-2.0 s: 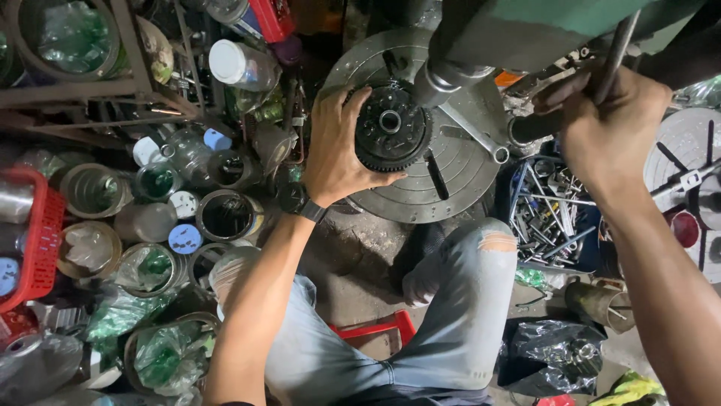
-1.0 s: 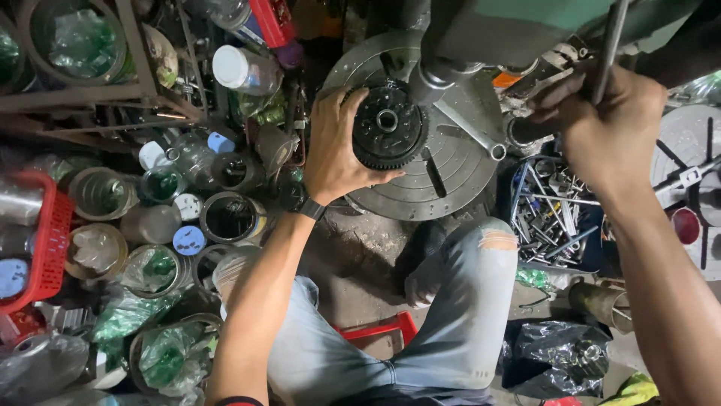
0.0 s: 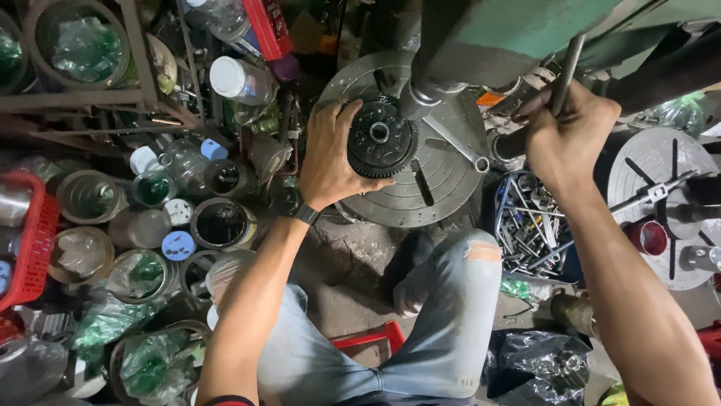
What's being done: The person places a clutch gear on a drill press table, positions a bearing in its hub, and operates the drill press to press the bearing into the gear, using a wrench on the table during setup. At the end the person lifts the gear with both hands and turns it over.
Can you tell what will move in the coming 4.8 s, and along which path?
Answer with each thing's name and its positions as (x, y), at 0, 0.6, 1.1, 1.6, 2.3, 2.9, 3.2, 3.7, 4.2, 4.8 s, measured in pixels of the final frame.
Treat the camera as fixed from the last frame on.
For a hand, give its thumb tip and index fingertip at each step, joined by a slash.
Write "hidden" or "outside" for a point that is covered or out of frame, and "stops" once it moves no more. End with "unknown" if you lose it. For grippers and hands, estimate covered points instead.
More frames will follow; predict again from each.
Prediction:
black toothed clutch gear: (380, 138) (379, 139) (379, 139) (379, 139) (379, 138) (378, 138) (377, 137) (374, 135) (353, 134) (364, 128)
silver combination wrench: (452, 139) (452, 139) (452, 139) (452, 139) (452, 139) (452, 139) (452, 139) (452, 139) (478, 132) (471, 122)
drill press feed lever: (567, 74) (564, 75) (565, 75) (563, 75) (564, 75) (563, 73) (561, 74) (704, 1) stops
left hand: (393, 183)/(356, 101) (392, 182)/(357, 101) (393, 184)/(356, 101) (393, 185)/(356, 102) (393, 186)/(355, 101) (392, 183)/(355, 100) (392, 183)/(355, 101) (389, 175)/(351, 97) (373, 172)/(331, 92) (379, 174)/(331, 90)
right hand: (551, 117)/(530, 112) (555, 117)/(531, 111) (553, 117)/(532, 111) (551, 116)/(530, 110) (551, 115)/(530, 107) (549, 107)/(529, 103) (549, 107)/(528, 102) (515, 124)/(522, 96) (488, 152)/(492, 132) (482, 153)/(485, 132)

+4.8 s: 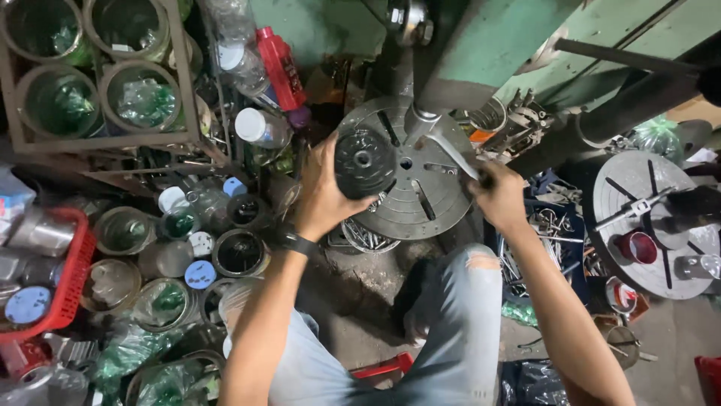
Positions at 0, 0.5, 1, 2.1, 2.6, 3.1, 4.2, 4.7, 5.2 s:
black toothed clutch gear: (364, 164) (379, 165) (383, 170) (382, 171) (381, 171) (381, 170) (378, 173) stops
silver combination wrench: (453, 155) (434, 167) stops
drill press feed lever: (625, 58) (612, 67) hidden (514, 107) (510, 107) (507, 105) (508, 112) stops
left hand: (378, 203)/(336, 134) (391, 202)/(353, 135) (393, 206)/(362, 138) (394, 208)/(360, 140) (395, 209)/(359, 141) (392, 206)/(358, 141) (391, 211)/(356, 143) stops
right hand: (469, 184)/(470, 166) (635, 107)/(618, 101) unknown

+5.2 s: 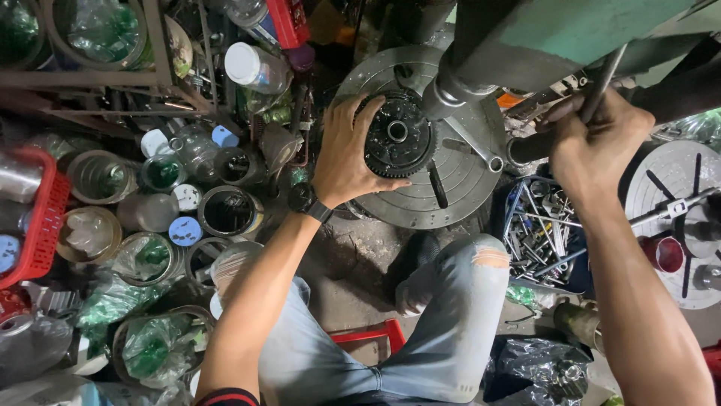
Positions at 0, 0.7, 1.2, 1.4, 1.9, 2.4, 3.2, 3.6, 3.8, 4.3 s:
black toothed clutch gear: (398, 136) (398, 137) (398, 135) (398, 135) (397, 135) (397, 135) (397, 135) (397, 134) (396, 134) (377, 122)
silver combination wrench: (467, 139) (467, 139) (467, 139) (467, 139) (467, 139) (467, 139) (467, 139) (467, 139) (467, 139) (455, 104)
drill press feed lever: (603, 83) (598, 82) (597, 80) (597, 80) (595, 80) (593, 79) (593, 79) (593, 80) (601, 71) outside
left hand: (409, 183)/(380, 97) (409, 184)/(379, 98) (409, 183)/(380, 97) (409, 183)/(380, 97) (409, 183)/(379, 97) (409, 182)/(380, 96) (408, 182)/(381, 96) (408, 181)/(380, 95) (407, 181)/(377, 94) (392, 166)/(354, 82)
right hand: (583, 127)/(559, 119) (581, 123)/(559, 116) (581, 121)/(558, 114) (581, 123)/(557, 115) (577, 111)/(557, 111) (578, 116)/(557, 109) (574, 110)/(556, 110) (578, 119)/(555, 113) (595, 107)/(578, 109) (462, 134)/(476, 102)

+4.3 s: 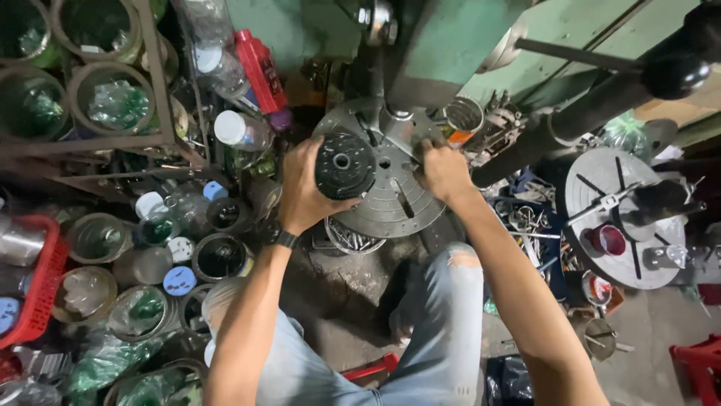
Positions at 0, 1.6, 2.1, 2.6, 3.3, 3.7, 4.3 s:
black toothed clutch gear: (344, 166) (366, 178) stops
silver combination wrench: (406, 148) (426, 173) stops
drill press feed lever: (580, 55) hidden (534, 121) (530, 125) (530, 124) (533, 124) (521, 122)
left hand: (361, 200)/(322, 138) (382, 216)/(340, 142) (381, 216)/(343, 141) (384, 217)/(344, 145) stops

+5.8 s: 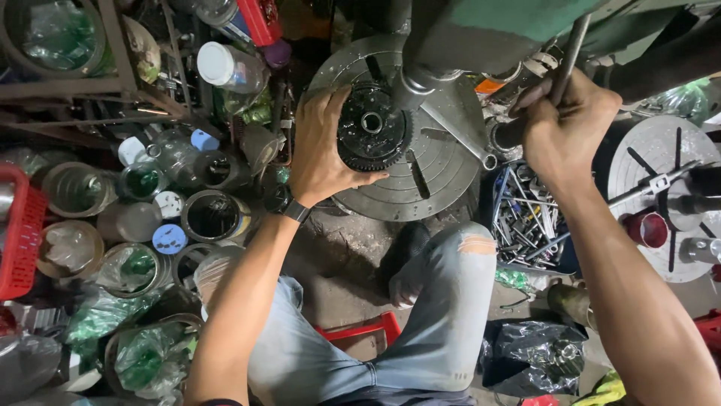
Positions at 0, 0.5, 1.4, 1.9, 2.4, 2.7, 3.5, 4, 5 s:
black toothed clutch gear: (373, 127) (372, 128) (371, 128) (373, 129) (372, 127) (370, 124) (330, 131) (332, 125) (370, 124)
silver combination wrench: (454, 131) (454, 131) (454, 131) (454, 131) (454, 131) (454, 131) (452, 161) (460, 121) (450, 122)
drill press feed lever: (570, 60) (570, 58) (568, 58) (567, 60) (571, 58) outside outside outside (624, 40)
left hand: (386, 174)/(346, 87) (388, 175)/(346, 86) (387, 176)/(345, 88) (386, 176)/(346, 88) (387, 175)/(344, 86) (385, 169)/(342, 81) (349, 173)/(295, 82) (342, 173)/(292, 79) (385, 175)/(338, 78)
right hand: (554, 110)/(530, 104) (556, 110)/(530, 103) (551, 101)/(529, 100) (547, 95)/(527, 101) (556, 108)/(531, 101) (600, 77)/(576, 81) (484, 173)/(486, 159) (480, 153)/(482, 130) unknown

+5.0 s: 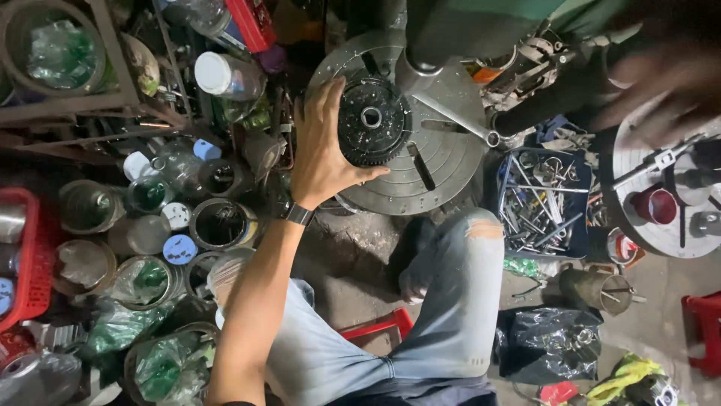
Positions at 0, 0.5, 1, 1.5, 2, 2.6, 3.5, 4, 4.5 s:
drill press feed lever: (617, 24) (581, 43) (568, 43) (559, 44) (560, 42) (568, 41) (558, 47) stops

